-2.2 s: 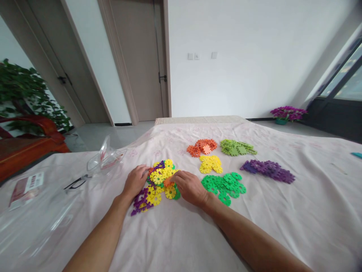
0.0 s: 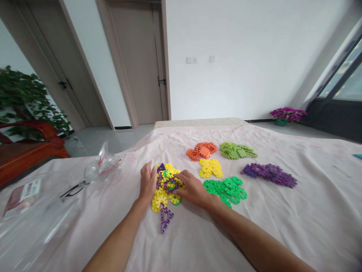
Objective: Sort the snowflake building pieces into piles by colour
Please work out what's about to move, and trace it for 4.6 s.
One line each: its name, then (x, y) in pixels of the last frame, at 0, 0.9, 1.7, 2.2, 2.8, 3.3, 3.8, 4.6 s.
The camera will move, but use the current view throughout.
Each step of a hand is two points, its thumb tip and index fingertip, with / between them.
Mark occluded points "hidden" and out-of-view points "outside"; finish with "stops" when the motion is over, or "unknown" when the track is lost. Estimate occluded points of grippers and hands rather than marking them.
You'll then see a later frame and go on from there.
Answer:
purple open-frame piece: (171, 184) (167, 184) (168, 182) (205, 159) (253, 165) (262, 166) hidden hidden
yellow snowflake disc: hidden hidden hidden (182, 186) (182, 186) (182, 186) (182, 186) (188, 174)
left hand: (154, 169)/(152, 161) (147, 176)/(150, 171) stops
right hand: (175, 193)/(173, 177) (182, 174)/(181, 180) (174, 186)/(174, 185) (211, 158)/(207, 154) (258, 160)/(259, 159) (267, 162)/(267, 162) (191, 178)/(190, 177) (190, 173)/(189, 175)

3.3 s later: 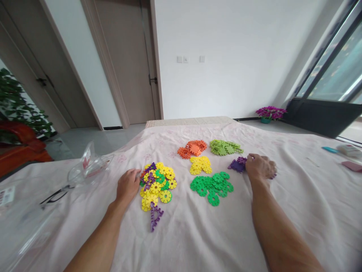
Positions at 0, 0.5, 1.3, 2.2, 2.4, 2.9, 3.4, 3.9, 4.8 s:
yellow snowflake disc: (173, 184) (173, 184) (179, 172) (201, 161) hidden hidden hidden hidden hidden
yellow snowflake disc: hidden hidden hidden (169, 174) (169, 174) (169, 174) (169, 174) (170, 175) (182, 164)
right hand: (250, 156)/(251, 156) (181, 175)/(179, 174) (180, 170)/(179, 172) (204, 159)/(203, 161) (188, 165)/(186, 165) (171, 178)/(168, 172) (171, 178)/(168, 175) (174, 178)/(174, 179) (185, 162)/(183, 164)

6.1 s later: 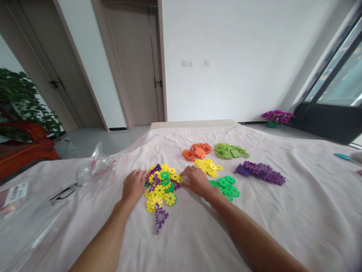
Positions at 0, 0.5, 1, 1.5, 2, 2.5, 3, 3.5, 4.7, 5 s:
yellow snowflake disc: (178, 179) (194, 163) (214, 164) hidden hidden hidden hidden hidden hidden hidden
yellow snowflake disc: hidden (176, 177) (176, 177) (176, 177) (176, 177) (198, 163) (208, 163) hidden hidden hidden
yellow snowflake disc: (170, 199) (170, 199) (170, 199) (170, 199) (170, 199) (170, 199) (170, 199) (170, 198) (203, 164) hidden
right hand: (180, 183)/(181, 176) (197, 163)/(197, 163) (218, 163)/(217, 163) (186, 172)/(184, 171) (179, 179)/(179, 181) (203, 161)/(203, 166) (209, 164)/(211, 167) (171, 207)/(166, 195) (204, 165)/(202, 160) (185, 178)/(184, 177)

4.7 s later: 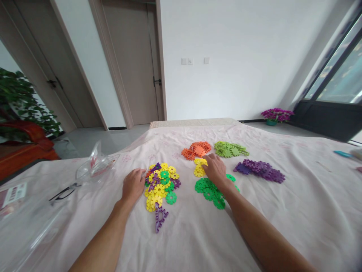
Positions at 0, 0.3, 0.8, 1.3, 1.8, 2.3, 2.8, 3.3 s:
green snowflake disc: (170, 187) (170, 187) (170, 187) (175, 181) (195, 178) (201, 183) hidden hidden
green snowflake disc: (171, 198) (171, 198) (171, 198) (171, 198) (171, 198) (171, 198) (170, 199) (178, 194)
right hand: (204, 164)/(202, 159) (185, 177)/(184, 176) (170, 192)/(172, 183) (181, 180)/(179, 178) (199, 174)/(196, 174) (201, 178)/(199, 180) (170, 202)/(173, 193) (179, 191)/(179, 190)

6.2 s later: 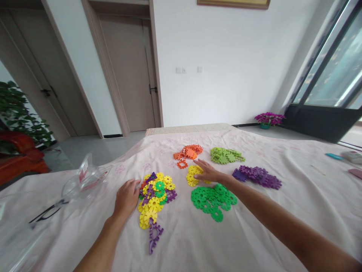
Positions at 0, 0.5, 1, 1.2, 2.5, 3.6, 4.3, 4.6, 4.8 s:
small purple snowflake piece: (171, 195) (171, 195) (171, 195) (171, 195) (171, 195) (171, 195) (170, 189) (188, 172) (208, 164)
right hand: (194, 178)/(194, 162) (192, 179)/(188, 166) (184, 171)/(185, 160) (193, 166)/(195, 162) (196, 162)/(199, 158) (181, 192)/(182, 193) (174, 192)/(173, 185) (193, 172)/(190, 168) (213, 163)/(212, 160)

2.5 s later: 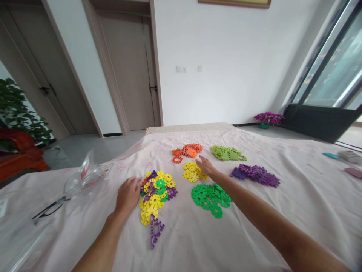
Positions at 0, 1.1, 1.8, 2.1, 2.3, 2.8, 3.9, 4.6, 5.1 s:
small purple snowflake piece: (171, 193) (171, 193) (171, 187) (188, 170) (209, 163) (231, 168) (229, 171) stops
purple spiky frame piece: (152, 190) (152, 190) (152, 190) (152, 190) (152, 190) (152, 190) (153, 193) (190, 164) (236, 164)
left hand: (138, 185)/(141, 179) (138, 185)/(141, 179) (138, 186)/(141, 179) (138, 185)/(141, 179) (137, 185)/(141, 179) (137, 185)/(141, 179) (147, 188)/(146, 178) stops
right hand: (196, 161)/(199, 156) (182, 190)/(182, 191) (175, 190)/(174, 183) (193, 170)/(190, 166) (213, 162)/(212, 159) (236, 166)/(237, 165) (165, 198)/(154, 191) (195, 163)/(193, 162) (242, 161)/(241, 161)

